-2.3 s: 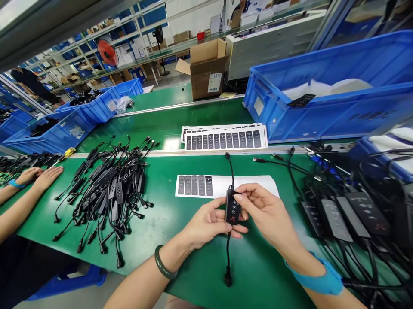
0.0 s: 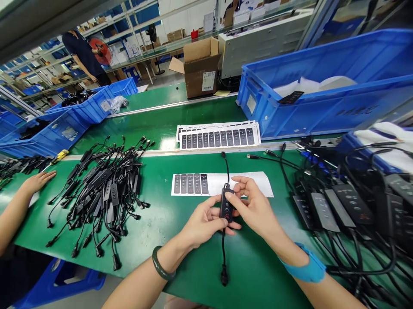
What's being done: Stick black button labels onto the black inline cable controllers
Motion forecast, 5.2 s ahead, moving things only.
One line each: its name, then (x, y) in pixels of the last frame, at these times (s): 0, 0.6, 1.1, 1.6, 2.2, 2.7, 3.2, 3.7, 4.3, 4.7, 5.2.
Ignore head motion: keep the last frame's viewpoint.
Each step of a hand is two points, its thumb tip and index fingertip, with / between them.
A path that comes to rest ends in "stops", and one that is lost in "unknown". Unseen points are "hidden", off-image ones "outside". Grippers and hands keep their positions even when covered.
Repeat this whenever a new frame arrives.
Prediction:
black inline cable controller: (226, 205) (217, 200) (234, 200) hidden hidden hidden hidden hidden hidden hidden hidden
black inline cable controller: hidden hidden hidden hidden hidden (128, 171) (210, 194) (222, 204) stops
black button label: (227, 206) (218, 200) (234, 200) hidden hidden hidden hidden hidden hidden hidden hidden
black button label: (205, 184) (205, 184) (205, 184) (205, 184) (214, 178) (229, 182) (237, 185) (227, 205) stops
left hand: (237, 222)/(233, 198) (223, 204)/(221, 202) (232, 208)/(230, 200) (181, 194)/(187, 187) (172, 189)/(173, 184) (141, 173)/(138, 170) (220, 208)/(214, 186) (233, 226)/(231, 196) (234, 226)/(232, 196) (233, 226)/(232, 196) (236, 222)/(233, 197)
right hand: (224, 196)/(230, 181) (224, 189)/(218, 185) (241, 183)/(232, 174) (265, 165)/(263, 153) (224, 175)/(226, 175) (241, 181)/(243, 178) (253, 180)/(252, 181) (228, 194)/(231, 193) stops

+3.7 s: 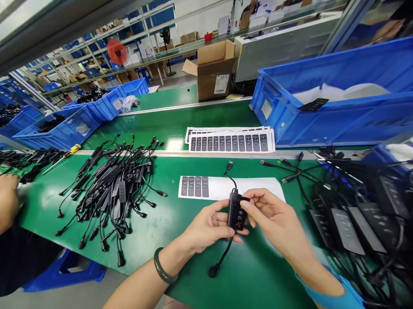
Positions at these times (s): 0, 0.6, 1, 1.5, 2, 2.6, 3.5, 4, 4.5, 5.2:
black inline cable controller: (234, 211) (236, 213) (236, 213) (236, 213) (236, 214) (235, 212) hidden hidden hidden (337, 210)
black button label: (239, 213) (238, 214) (239, 214) (238, 214) (237, 215) (235, 212) hidden hidden hidden (337, 210)
black button label: (205, 187) (205, 187) (205, 187) (205, 187) (205, 187) (205, 187) (205, 187) (204, 191) (218, 194) (246, 198)
left hand: (244, 236)/(242, 203) (245, 235)/(244, 204) (245, 236)/(244, 204) (248, 232)/(245, 204) (249, 235)/(244, 205) (244, 218)/(245, 221) (245, 240)/(240, 203) (250, 241)/(240, 203) (155, 171)/(152, 168) (225, 207)/(224, 188)
right hand: (240, 201)/(243, 200) (240, 201)/(242, 201) (240, 201)/(242, 200) (239, 202)/(241, 201) (237, 202)/(242, 193) (240, 197)/(229, 197) (313, 173)/(315, 160) (206, 179)/(205, 182) unknown

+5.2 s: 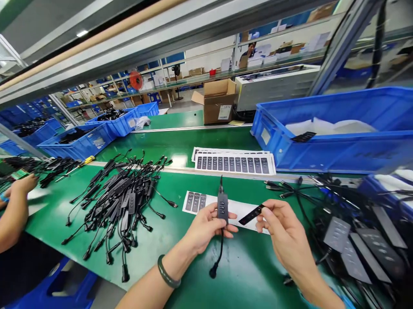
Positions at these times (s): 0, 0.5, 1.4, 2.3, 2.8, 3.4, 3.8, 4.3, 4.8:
black inline cable controller: (223, 209) (237, 229) (238, 231) (238, 231) (240, 232) (264, 214) (296, 238) stops
black button label: (251, 215) (240, 227) (240, 228) (239, 229) (241, 229) (267, 214) hidden hidden hidden
black button label: (202, 203) (202, 203) (202, 203) (202, 203) (202, 203) (202, 203) (202, 203) (202, 199) (240, 214)
left hand: (231, 222)/(230, 205) (247, 250)/(243, 219) (248, 247)/(244, 219) (251, 248)/(245, 223) (250, 238)/(251, 238) (249, 247)/(245, 225) (247, 256)/(239, 220) unknown
right hand: (262, 207)/(263, 206) (240, 214)/(243, 215) (240, 214)/(243, 215) (239, 217)/(245, 206) (243, 212)/(234, 215) (273, 204)/(267, 189) (251, 198)/(248, 189) (208, 197)/(208, 200) (249, 211)/(251, 211)

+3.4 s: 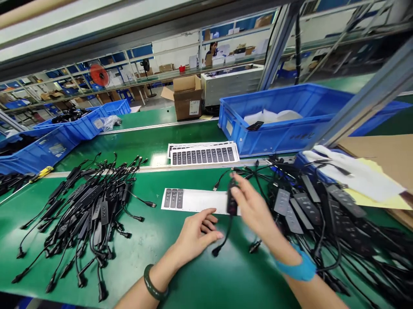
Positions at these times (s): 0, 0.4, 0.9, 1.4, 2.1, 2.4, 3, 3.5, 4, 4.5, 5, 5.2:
black inline cable controller: (232, 197) (257, 213) stops
black inline cable controller: hidden hidden hidden hidden (164, 186) (201, 212) (213, 218) stops
black button label: (180, 199) (180, 199) (176, 196) (211, 203) (219, 199) (220, 204) (215, 217) (215, 218) (215, 217) (214, 219) (212, 216) (213, 214)
left hand: (221, 230)/(217, 212) (222, 239)/(213, 208) unknown
right hand: (236, 188)/(231, 176) (220, 186)/(217, 178) (181, 192)/(182, 195) (218, 199)/(221, 198) (227, 195)/(229, 194) (227, 195)/(229, 196) (212, 206)/(218, 204) (212, 207)/(218, 205) (212, 208)/(217, 205) (212, 208)/(216, 206) (205, 221)/(209, 200) (205, 215)/(207, 211)

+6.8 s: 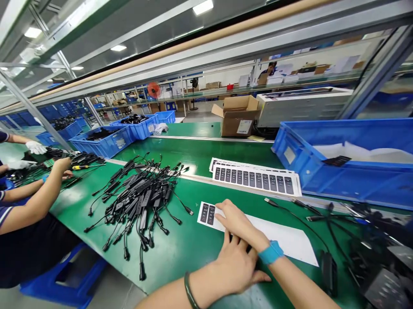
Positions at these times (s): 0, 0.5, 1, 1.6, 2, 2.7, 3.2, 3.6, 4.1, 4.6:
black inline cable controller: hidden hidden hidden (237, 219) (259, 245) (264, 252) stops
black button label: (211, 215) (240, 205) (264, 226) (279, 229) (267, 240) (267, 254) (267, 255) (265, 255) (263, 255) (262, 254)
left hand: (277, 281)/(267, 239) (238, 244)/(236, 230) (155, 191)/(153, 189) (246, 231)/(244, 220) (275, 272)/(265, 240) (280, 278)/(273, 248) (278, 274)/(272, 249) (276, 274)/(272, 250) (277, 273)/(272, 247) (277, 261)/(277, 264)
right hand: (217, 212)/(214, 209) (253, 209)/(254, 208) (279, 234)/(278, 231) (298, 231)/(297, 233) (280, 233)/(283, 239) (269, 235)/(271, 243) (269, 236)/(270, 242) (267, 237)/(268, 242) (261, 243)/(270, 229) (270, 236)/(254, 232)

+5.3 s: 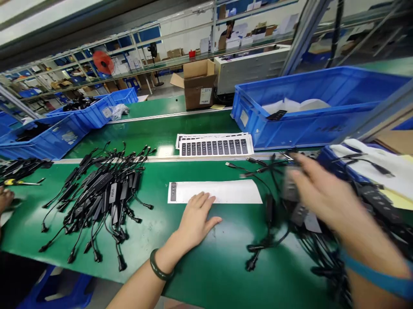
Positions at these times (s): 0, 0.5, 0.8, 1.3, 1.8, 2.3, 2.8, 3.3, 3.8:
black inline cable controller: hidden hidden hidden hidden (184, 180) (200, 194) (215, 208) stops
black button label: (173, 191) (173, 191) (169, 199) (216, 202) (224, 197) (227, 197) (221, 209) stops
left hand: (223, 221)/(218, 200) (229, 229)/(220, 200) (225, 225)/(223, 204) (141, 184)/(136, 180) (186, 178)/(189, 185) (207, 199)/(205, 195) (226, 225)/(224, 204) (226, 227)/(226, 205) (227, 227)/(227, 205)
right hand: (288, 175)/(285, 162) (182, 191)/(181, 188) (170, 188)/(171, 193) (225, 194)/(226, 197) (235, 191)/(235, 192) (236, 189)/(237, 190) (222, 196)/(226, 196) (220, 199)/(224, 200) (219, 200)/(223, 200)

